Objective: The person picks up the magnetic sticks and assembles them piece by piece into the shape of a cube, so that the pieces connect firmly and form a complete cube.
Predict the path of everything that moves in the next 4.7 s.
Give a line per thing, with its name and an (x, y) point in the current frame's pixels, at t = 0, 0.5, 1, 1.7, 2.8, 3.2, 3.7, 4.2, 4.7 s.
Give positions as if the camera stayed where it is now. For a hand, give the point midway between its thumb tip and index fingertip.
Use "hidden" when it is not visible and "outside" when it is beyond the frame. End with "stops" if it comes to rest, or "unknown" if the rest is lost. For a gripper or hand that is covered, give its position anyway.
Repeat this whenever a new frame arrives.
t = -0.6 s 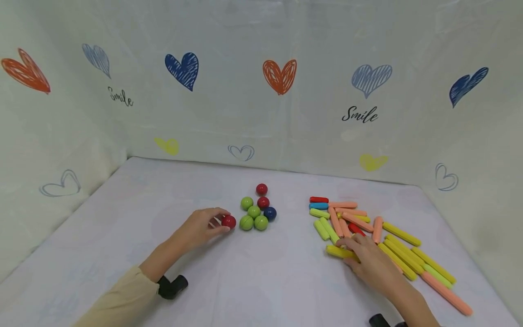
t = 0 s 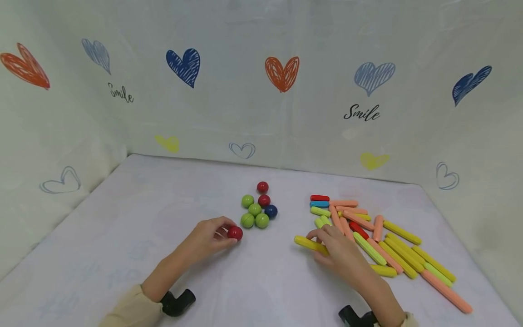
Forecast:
red magnetic ball: (235, 233) (242, 243) (239, 246) (241, 245) (241, 245) (241, 246) (241, 247) (242, 248) (247, 250)
yellow magnetic stick: (311, 245) (279, 245) (263, 250) (264, 248) (268, 249) (268, 249) (267, 249) (270, 250) (274, 252)
green magnetic ball: (261, 221) (261, 221) (261, 221) (261, 221) (262, 220) (265, 221) (289, 230) (304, 251) (305, 257)
left hand: (233, 239) (240, 247) (238, 251) (242, 250) (242, 250) (242, 249) (241, 250) (244, 251) (248, 254)
right hand: (309, 250) (277, 251) (262, 255) (260, 250) (259, 223) (263, 222) (287, 231) (302, 252) (302, 258)

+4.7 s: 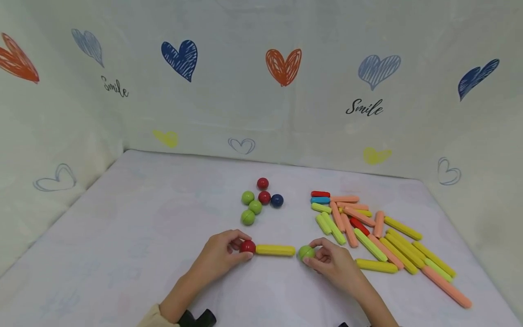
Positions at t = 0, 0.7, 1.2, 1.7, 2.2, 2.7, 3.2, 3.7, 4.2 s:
light green magnetic stick: (333, 228) (333, 228) (333, 228) (333, 228) (333, 226) (333, 227) (330, 221) (316, 223) (309, 226)
right hand: (304, 255) (303, 256) (305, 255) (329, 232) (335, 235) (335, 241) (329, 233) (310, 240) (303, 241)

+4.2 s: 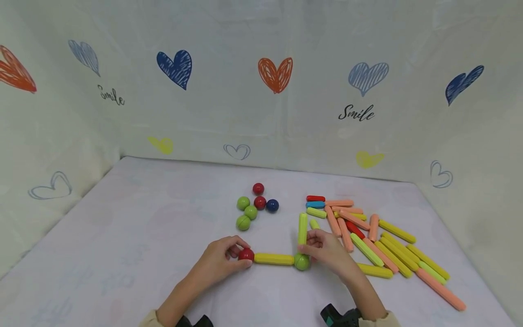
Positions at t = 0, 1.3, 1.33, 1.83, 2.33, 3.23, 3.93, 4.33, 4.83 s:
light green magnetic stick: (302, 231) (297, 238) stops
dark blue magnetic ball: (272, 206) (272, 206) (272, 206) (272, 206) (273, 205) (273, 206) (286, 209) (290, 215) (291, 217)
left hand: (248, 259) (241, 251) (241, 247) (259, 204) (270, 202) (271, 207) (284, 211) (287, 216) (288, 220)

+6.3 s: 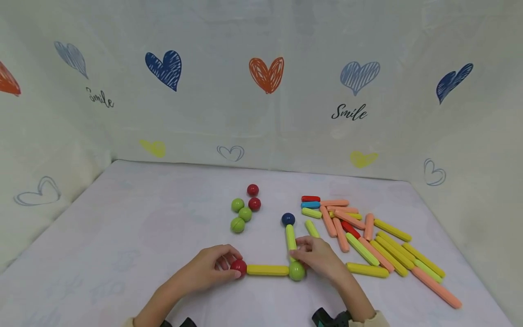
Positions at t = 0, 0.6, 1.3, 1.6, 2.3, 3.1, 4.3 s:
light green magnetic stick: (363, 249) (363, 249) (363, 249) (360, 249) (355, 245) (343, 231) (262, 212)
right hand: (290, 251) (310, 232) (346, 235) (354, 242) (356, 253) (340, 237) (260, 216)

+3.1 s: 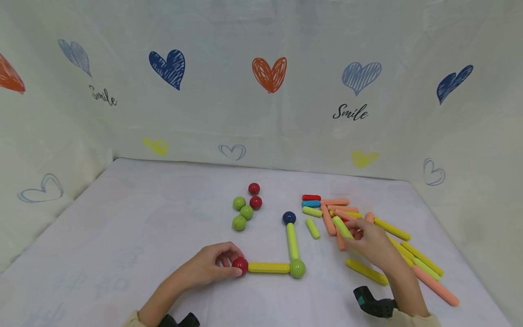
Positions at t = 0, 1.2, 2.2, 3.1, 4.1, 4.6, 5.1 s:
light green magnetic stick: (343, 230) (263, 211) (272, 216) (272, 216) (269, 219) stops
green magnetic ball: (247, 213) (247, 213) (247, 213) (247, 204) stops
left hand: (240, 269) (240, 268) (235, 227) (247, 222) (242, 217) stops
right hand: (341, 235) (261, 215) (269, 219) (269, 219) (264, 222) (263, 224) (289, 213)

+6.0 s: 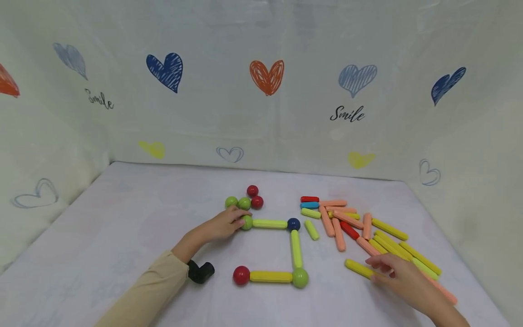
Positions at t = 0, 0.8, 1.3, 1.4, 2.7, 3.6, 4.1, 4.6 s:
yellow magnetic stick: (363, 270) (365, 270) (339, 253) (325, 249) (244, 244) stops
right hand: (368, 274) (369, 279) (341, 263) (325, 260) (239, 248) (239, 249) (241, 248) (268, 226)

